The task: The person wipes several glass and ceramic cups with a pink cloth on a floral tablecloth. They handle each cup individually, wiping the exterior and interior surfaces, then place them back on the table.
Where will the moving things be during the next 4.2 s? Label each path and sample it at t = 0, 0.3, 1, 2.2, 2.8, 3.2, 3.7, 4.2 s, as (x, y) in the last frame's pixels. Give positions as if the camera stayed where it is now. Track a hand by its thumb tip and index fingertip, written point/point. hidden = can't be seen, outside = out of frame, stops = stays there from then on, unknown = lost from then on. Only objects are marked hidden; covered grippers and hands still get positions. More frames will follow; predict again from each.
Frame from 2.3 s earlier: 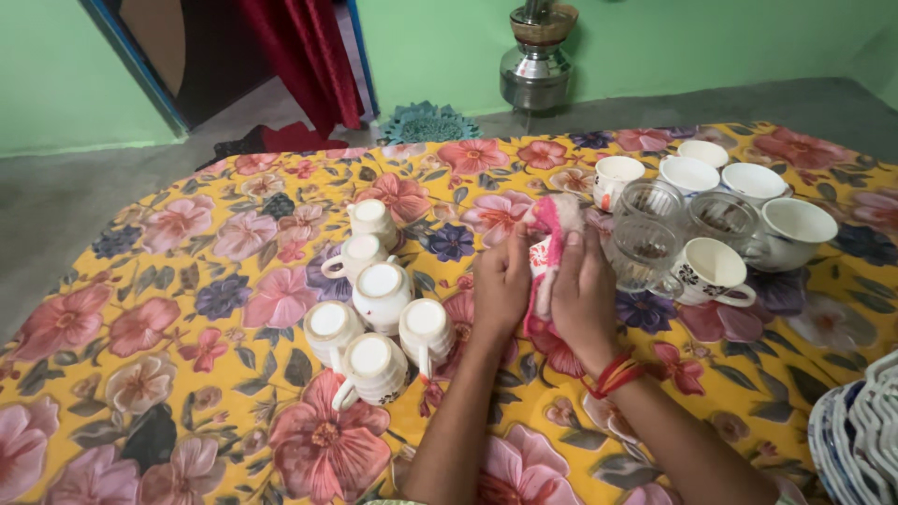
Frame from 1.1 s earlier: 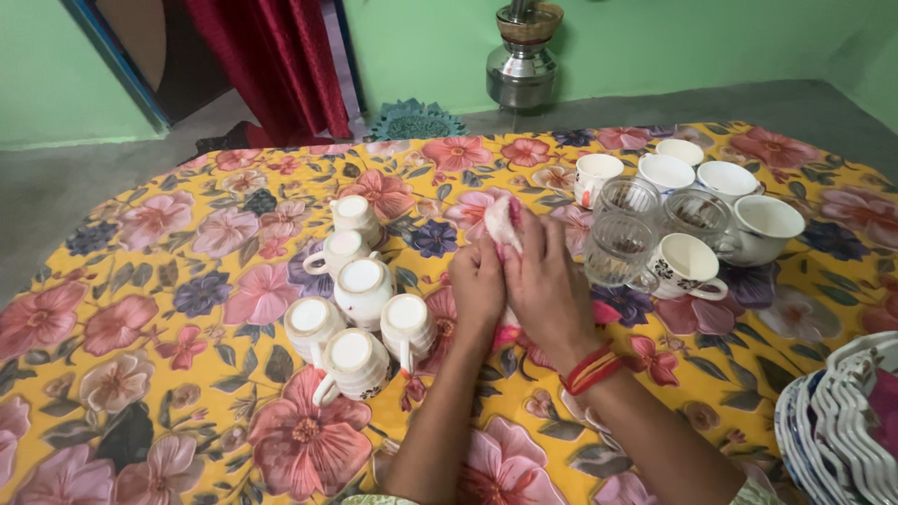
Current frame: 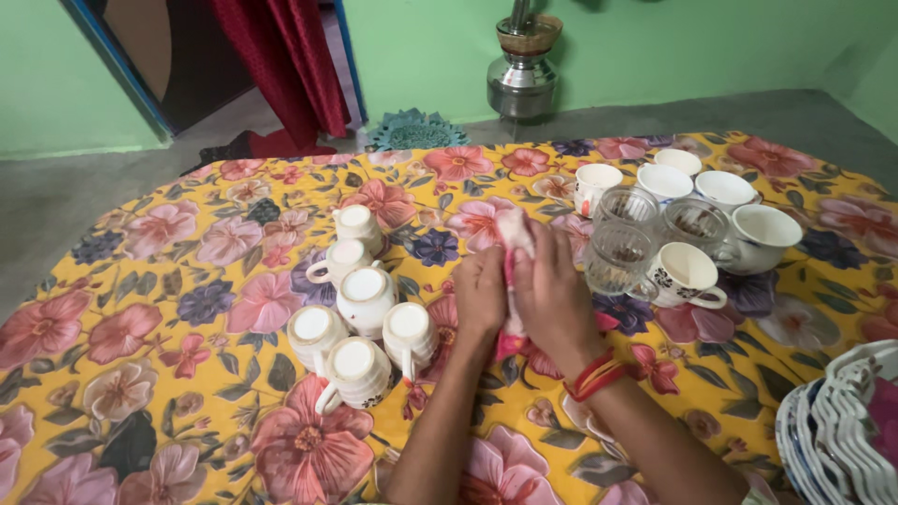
pink cloth: (514, 245) (530, 284) (519, 278) (504, 280) (492, 283) (505, 272) (551, 262) (492, 270)
small white cup with flower prints: hidden (515, 259) hidden (497, 248) (475, 249) (493, 238) (476, 251) hidden
left hand: (494, 247)/(502, 281) (491, 239)/(502, 274) (511, 242)/(511, 263) (474, 239)/(501, 242) (442, 250)/(473, 239) (480, 236)/(475, 234) (439, 236)/(469, 234) (452, 239)/(484, 238)
right hand: (521, 254)/(532, 222) (559, 243)/(532, 268) (546, 251)/(539, 235) (537, 247)/(523, 229) (503, 278)/(505, 251) (527, 253)/(539, 236) (576, 239)/(557, 231) (507, 281)/(509, 221)

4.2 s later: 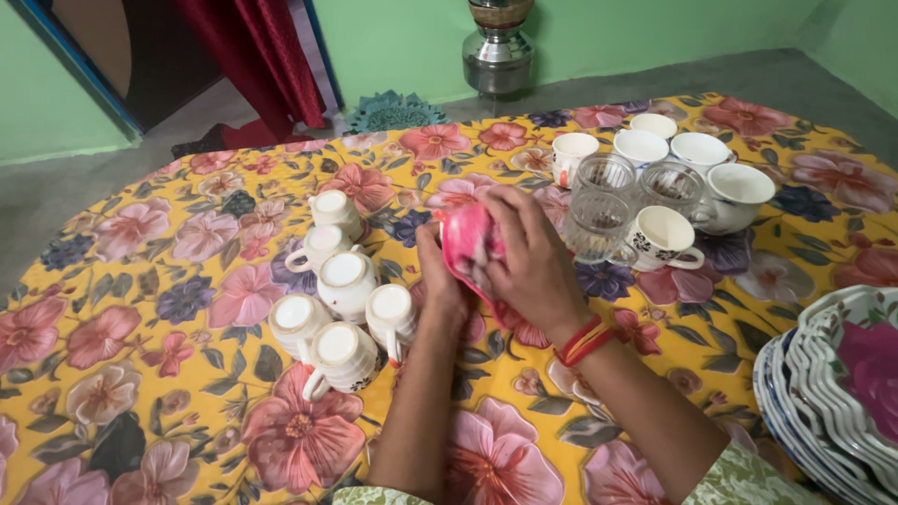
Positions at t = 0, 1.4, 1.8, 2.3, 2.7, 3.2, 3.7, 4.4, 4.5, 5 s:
pink cloth: (471, 244) (512, 253) (513, 285) (510, 251) (529, 250) (474, 275) (493, 212) (515, 230) (509, 236) (493, 228)
small white cup with flower prints: hidden (492, 243) (494, 251) (493, 232) (497, 225) (456, 211) (450, 211) (463, 210) (461, 211) (447, 219)
left hand: (432, 218)/(464, 215) (468, 216)/(489, 233) (470, 216)/(483, 231) (472, 212)/(480, 216) (500, 219)/(502, 213) (423, 209)/(474, 195) (458, 212)/(454, 193) (475, 219)/(447, 185) (473, 218)/(442, 193) (446, 210)/(462, 195)
right hand: (487, 255)/(484, 194) (520, 240)/(515, 199) (499, 267)/(501, 247) (518, 248)/(513, 211) (525, 232)/(546, 190) (469, 258)/(493, 209) (476, 243)/(508, 180) (513, 227)/(508, 226) (501, 234)/(504, 235) (494, 239)/(498, 204)

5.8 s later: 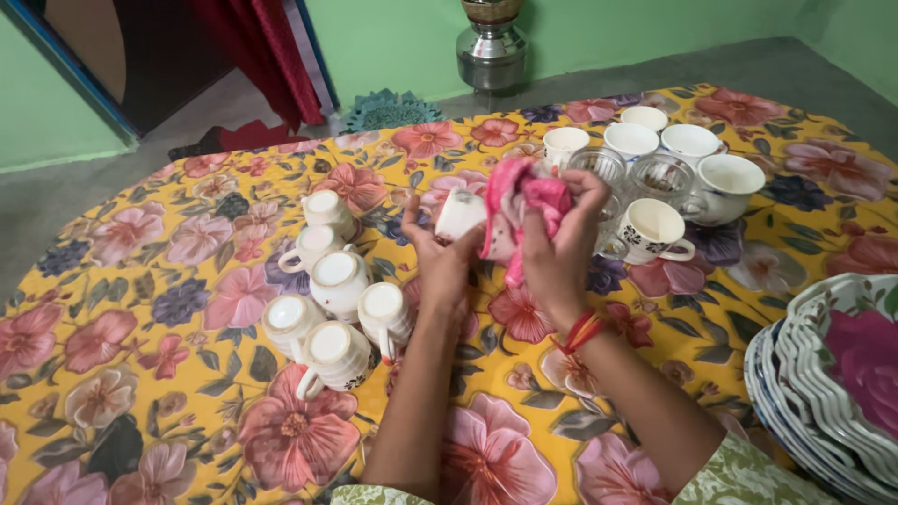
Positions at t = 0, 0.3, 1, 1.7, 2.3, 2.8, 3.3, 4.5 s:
pink cloth: (522, 208) (517, 198) (530, 215) (489, 257) (500, 244) (501, 248) (495, 253) (601, 289)
small white cup with flower prints: (462, 217) (469, 219) (478, 214) (470, 223) (465, 206) (475, 208) (466, 209) (535, 202)
left hand: (479, 227)/(415, 192) (496, 240)/(457, 186) (486, 231)/(460, 190) (442, 209)/(469, 218) (446, 212)/(456, 197) (462, 214)/(471, 201) (430, 212)/(451, 205) (502, 258)/(512, 228)
right hand: (538, 205)/(564, 177) (530, 205)/(535, 184) (520, 205)/(554, 181) (487, 267)/(478, 240) (481, 256)/(478, 220) (481, 255)/(478, 229) (520, 235)/(510, 220) (510, 244)/(530, 226)

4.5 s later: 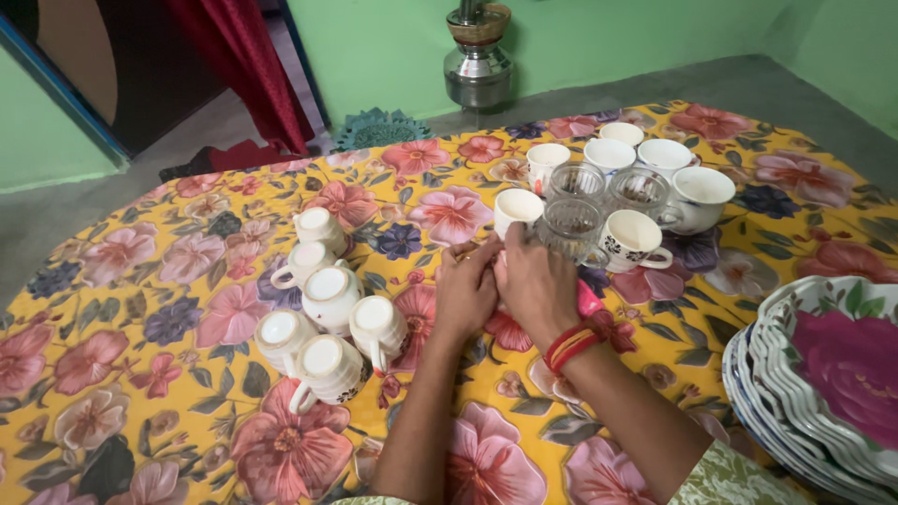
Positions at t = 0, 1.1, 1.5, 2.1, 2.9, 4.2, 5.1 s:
pink cloth: (585, 297) (587, 297) (503, 261) (458, 251) (458, 253) (476, 239) (499, 265)
small white cup with flower prints: (320, 230) (320, 230) (320, 230) hidden hidden (452, 236) (459, 236)
left hand: (490, 269)/(499, 240) (486, 276)/(495, 219) (489, 255)/(492, 218) (367, 213)/(311, 196) (418, 216)/(404, 207) (431, 222)/(447, 222) (450, 219)/(457, 212)
right hand: (498, 255)/(516, 238) (501, 260)/(510, 256) (489, 250)/(492, 244) (465, 260)/(472, 230) (461, 262)/(465, 236) (460, 273)/(451, 252) (468, 280)/(464, 240)

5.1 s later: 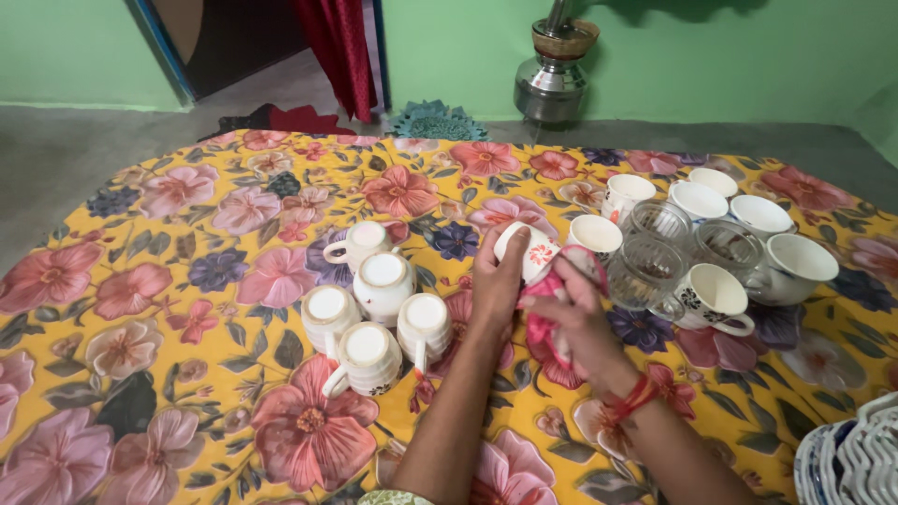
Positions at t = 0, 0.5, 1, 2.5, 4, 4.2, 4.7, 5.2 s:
pink cloth: (561, 292) (565, 275) (568, 265) (550, 300) (556, 278) (558, 284) (604, 264) (528, 292)
small white cup with flower prints: (528, 252) (524, 251) (533, 251) (543, 241) (531, 245) (532, 244) (511, 251) (528, 253)
left hand: (521, 232)/(528, 227) (517, 230)/(531, 229) (511, 229)/(530, 247) (516, 232)/(530, 221) (519, 231)/(529, 229) (516, 228)/(527, 227) (463, 229)/(494, 222) (516, 243)/(548, 233)
right hand: (526, 300)/(528, 256) (532, 303)/(532, 256) (546, 312)/(536, 274) (555, 279)/(546, 249) (539, 298)/(536, 269) (535, 289)/(538, 260) (637, 263)/(623, 255) (545, 276)/(572, 226)

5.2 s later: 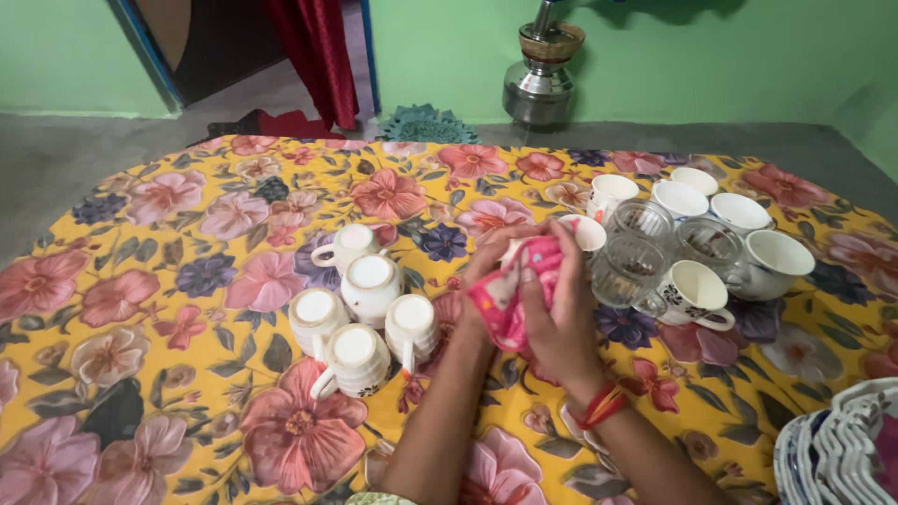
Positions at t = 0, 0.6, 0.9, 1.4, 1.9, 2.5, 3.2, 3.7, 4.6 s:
pink cloth: (515, 290) (540, 286) (539, 287) (536, 295) (550, 286) (528, 308) (497, 279) (536, 317) (539, 321)
small white cup with flower prints: (515, 252) (519, 251) (520, 250) (523, 249) (511, 267) hidden hidden (514, 299) (515, 299)
left hand: (503, 243)/(534, 233) (531, 253)/(554, 219) (517, 251)/(539, 205) (485, 230)/(532, 233) (473, 222)/(515, 244) (510, 236)/(514, 271) (451, 230)/(491, 255) (467, 233)/(496, 284) (474, 236)/(491, 281)
right hand: (531, 274)/(557, 225) (534, 273)/(567, 224) (537, 263)/(564, 225) (517, 292)/(559, 226) (565, 269)/(581, 241) (540, 272)/(562, 224) (514, 292)/(504, 267) (553, 272)/(531, 282) (547, 271)/(528, 266)

